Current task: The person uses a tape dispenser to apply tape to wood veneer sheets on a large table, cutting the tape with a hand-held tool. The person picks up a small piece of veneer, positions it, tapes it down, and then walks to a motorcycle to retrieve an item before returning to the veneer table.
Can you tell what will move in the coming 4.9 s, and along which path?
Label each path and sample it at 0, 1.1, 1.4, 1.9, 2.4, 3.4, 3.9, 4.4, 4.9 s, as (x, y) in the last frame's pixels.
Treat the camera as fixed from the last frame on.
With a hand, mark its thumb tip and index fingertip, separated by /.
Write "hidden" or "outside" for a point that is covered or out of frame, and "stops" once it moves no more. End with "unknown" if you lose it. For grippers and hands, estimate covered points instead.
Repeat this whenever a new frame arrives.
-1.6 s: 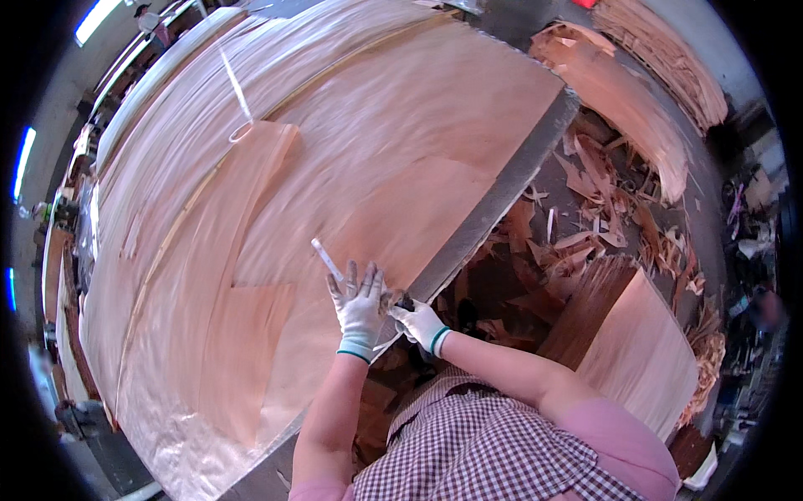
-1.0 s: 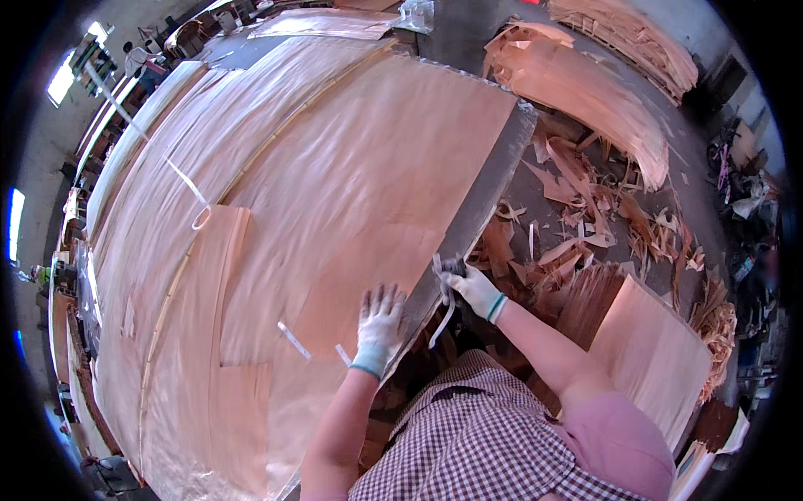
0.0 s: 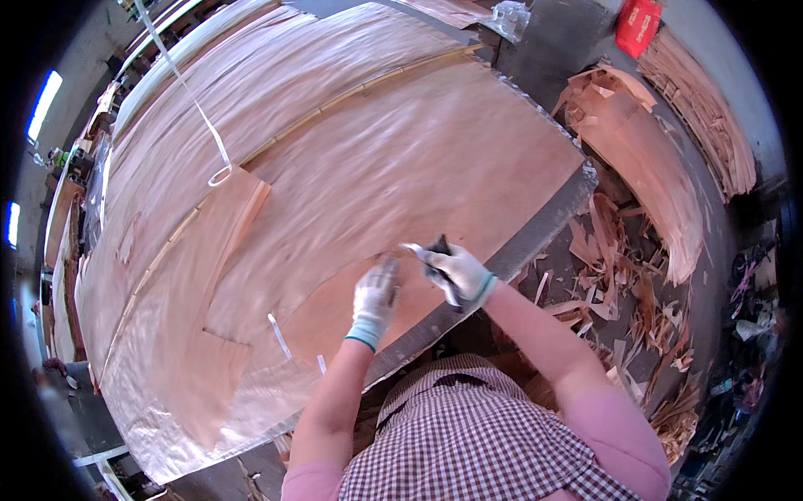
black utility knife: (442, 257) (348, 276) (432, 229) (405, 191) (396, 160) (213, 137) (441, 176) (535, 209) (592, 221)
long white dispenser tape: (207, 123) (207, 123) (207, 123) (207, 123) (158, 50) (167, 60) (282, 33) (205, 107) (205, 107)
white tape strip: (427, 259) (345, 289) (418, 240) hidden hidden hidden hidden hidden hidden
white tape strip: hidden hidden hidden hidden hidden hidden (375, 327) (373, 289) (564, 217)
left hand: (394, 291)/(393, 259) (344, 305)/(331, 281) (318, 310)/(300, 285) (234, 265)/(231, 241) (186, 76)/(181, 77) (95, 178)/(123, 145) (230, 188)/(281, 144) (214, 220)/(242, 207) (552, 200)/(503, 177)
right hand: (425, 254)/(428, 265) (343, 286)/(358, 284) (411, 237)/(426, 242) (397, 201)/(415, 204) (388, 163)/(394, 163) (189, 51)/(158, 136) (425, 108)/(415, 116) (534, 139)/(489, 168) (584, 230)/(583, 200)

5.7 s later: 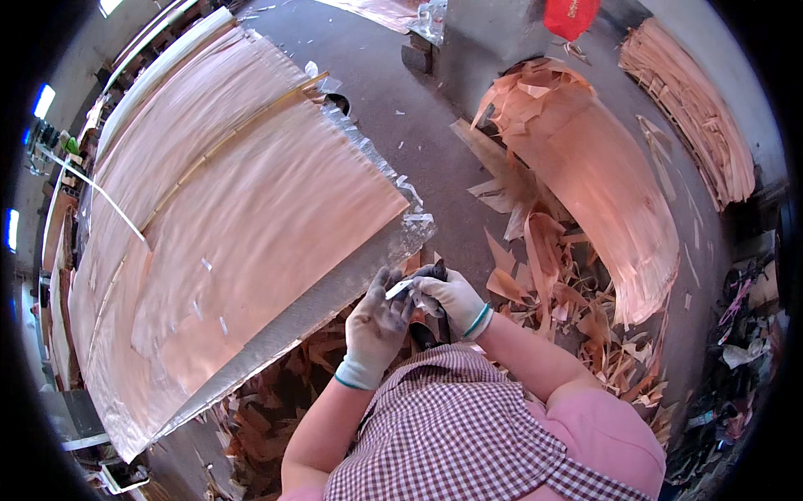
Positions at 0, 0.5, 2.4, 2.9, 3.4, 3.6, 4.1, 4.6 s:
black utility knife: (440, 291) (436, 306) (333, 274) (243, 382) (203, 415) (200, 412) (180, 399) (201, 387)
large veneer sheet: (226, 219) (226, 219) (226, 219) (226, 219) (226, 219) (226, 219) (133, 333) (137, 342)
white tape strip: (399, 289) (453, 258) hidden hidden hidden hidden hidden hidden
left hand: (369, 289)/(383, 273) (405, 282)/(413, 280) (257, 441)/(257, 438) (198, 429)/(196, 424) (171, 426)/(175, 423) (164, 425)/(166, 415) (149, 426)/(149, 421) (148, 420)/(152, 414)
right hand: (419, 281)/(413, 286) (432, 308)/(429, 291) (324, 267)/(325, 266) (248, 394)/(250, 384) (206, 422)/(207, 411) (205, 415)/(207, 409) (183, 407)/(181, 403) (195, 388)/(192, 374)

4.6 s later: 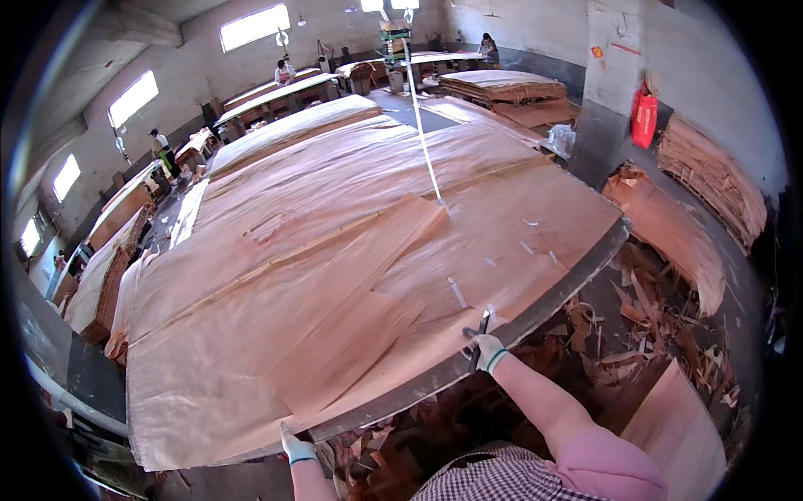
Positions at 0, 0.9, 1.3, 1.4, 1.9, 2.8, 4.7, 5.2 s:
black utility knife: (479, 342) (501, 418) (469, 276) (448, 259) (469, 251) (457, 258) (417, 335) (314, 353)
large veneer sheet: (408, 276) (438, 228) (362, 232) (362, 232) (362, 232) (339, 325) (338, 333) (296, 254)
long rectangular veneer piece: (345, 276) (345, 276) (345, 276) (371, 337) (393, 355) (313, 281) stops
notched veneer piece: (351, 344) (351, 344) (351, 344) (375, 421) (367, 426) (262, 329) stops
long thin bamboo stick: (358, 223) (358, 223) (358, 223) (358, 223) (358, 223) (335, 309) (323, 381) (308, 386)
left hand: (278, 422)/(286, 417) (274, 496)/(266, 496) (336, 392)/(304, 372) (337, 377)/(301, 354) (324, 375)/(313, 357) (324, 442)/(327, 453) (378, 497)/(372, 496) (274, 435)/(267, 429)
right hand: (469, 344)/(465, 330) (498, 425)/(490, 420) (469, 286)/(464, 274) (450, 268)/(444, 251) (466, 256)/(464, 253) (463, 256)/(454, 247) (422, 335)/(416, 324) (323, 349)/(314, 334)

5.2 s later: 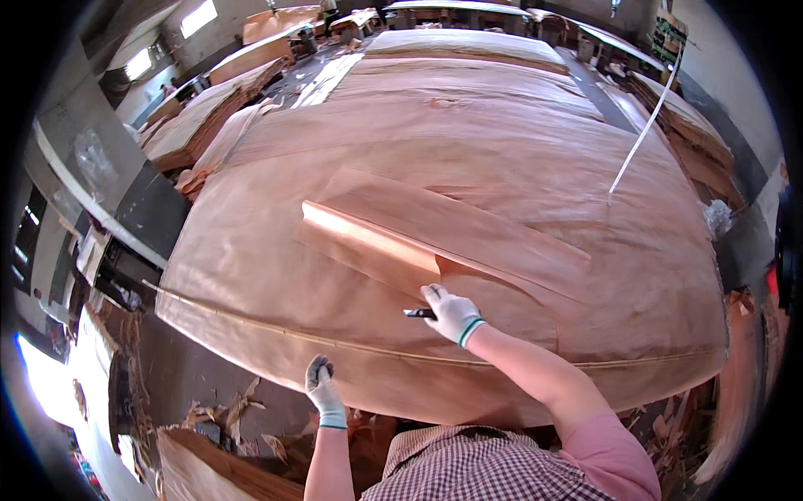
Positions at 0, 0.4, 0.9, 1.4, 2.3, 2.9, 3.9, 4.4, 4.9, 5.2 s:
black utility knife: (420, 313) (405, 295) (445, 313) (470, 234) (478, 277) (462, 235) (352, 254) (408, 267) (397, 192) (332, 220)
long rectangular veneer piece: (458, 225) (458, 225) (505, 295) (438, 311) stops
notched veneer piece: (373, 250) (366, 248) (353, 327) (397, 234) stops
left hand: (322, 369)/(318, 359) (338, 309)/(328, 283) (299, 315)/(310, 305) (338, 219)/(343, 207) (333, 295)/(317, 278) (348, 276)/(331, 256) (333, 238)/(324, 221) (365, 242)/(353, 218) (371, 243)/(366, 227) (374, 241)/(370, 225)
right hand: (433, 314)/(432, 291) (421, 298)/(421, 294) (455, 321)/(450, 313) (462, 245)/(469, 226) (486, 289)/(493, 277) (464, 244)/(465, 242) (360, 261)/(366, 258) (428, 266)/(428, 264) (407, 195)/(409, 191) (344, 218)/(348, 217)

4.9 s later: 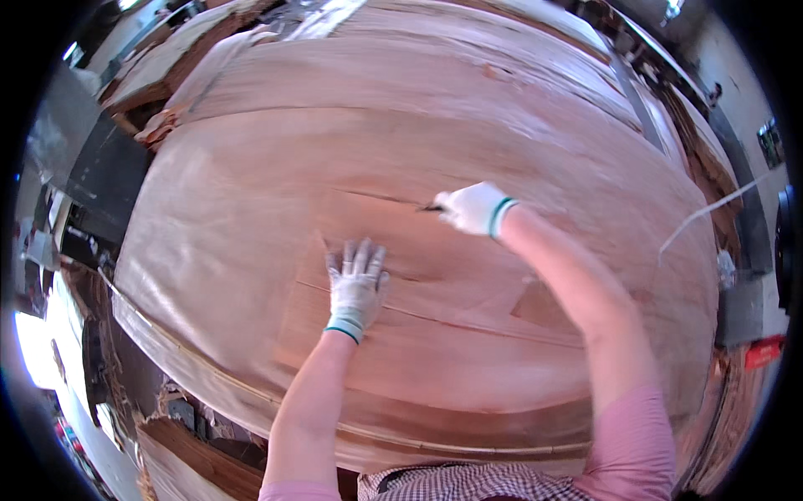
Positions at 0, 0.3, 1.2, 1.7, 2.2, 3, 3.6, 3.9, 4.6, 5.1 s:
black utility knife: (432, 208) (328, 230) (522, 229) (529, 310) (528, 387) (501, 409) (522, 411) (587, 425) (659, 380) (656, 336)
narrow veneer strip: hidden hidden (431, 218) (639, 321) (640, 335) (641, 358) stops
small printed paper slips: hidden hidden hidden hidden hidden (116, 422) (433, 447) (575, 455) (675, 377) (662, 343)
left hand: (383, 276)/(377, 248) (388, 275)/(384, 249) (376, 273)/(373, 247) (401, 316)/(399, 277) (350, 382)/(347, 364) (104, 421)/(101, 406) (440, 439)/(437, 434) (538, 447)/(538, 430) (594, 417)/(596, 411) (599, 417)/(595, 410)
right hand: (447, 218)/(447, 207) (347, 231)/(352, 227) (530, 237)/(535, 232) (612, 404)/(624, 387) (530, 392)/(532, 386) (487, 416)/(486, 416) (494, 437)/(493, 409) (569, 430)/(560, 428) (656, 369)/(654, 372) (649, 336)/(651, 335)

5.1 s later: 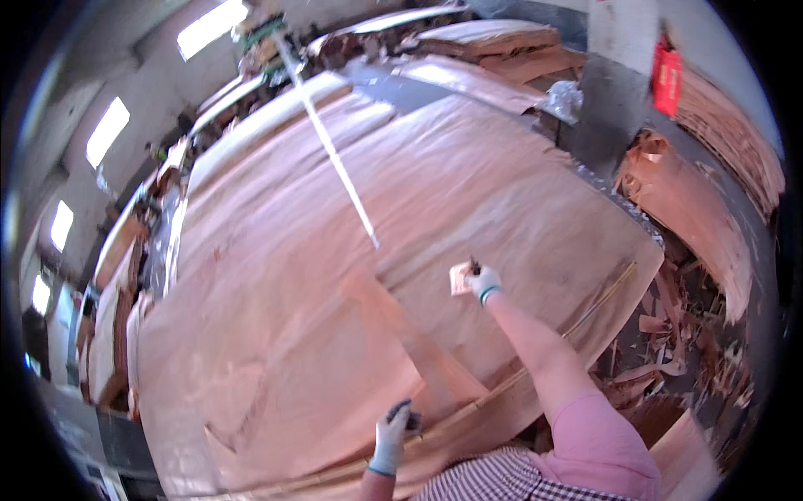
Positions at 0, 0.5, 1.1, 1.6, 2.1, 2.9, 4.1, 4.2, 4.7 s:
black utility knife: (476, 268) (406, 184) (327, 169) (304, 169) (312, 333) (262, 476) (249, 412) (250, 390) (291, 414)
long white dispenser tape: (333, 153) (333, 153) (306, 107) (305, 122) (304, 137) stops
white tape strip: hidden hidden hidden hidden (271, 384) (240, 460) (232, 394) (232, 364) (283, 393)
left hand: (405, 410)/(408, 403) (362, 407)/(368, 406) (311, 191)/(288, 183) (287, 199)/(294, 194) (211, 356)/(206, 336) (219, 434)/(219, 428) (217, 400)/(212, 389) (248, 386)/(241, 371) (282, 375)/(275, 359)
right hand: (463, 278)/(472, 273) (394, 186)/(395, 190) (313, 146)/(310, 152) (309, 150)/(296, 151) (296, 292)/(277, 305) (255, 483)/(261, 483) (239, 403)/(240, 402) (242, 380)/(242, 383) (280, 402)/(282, 403)

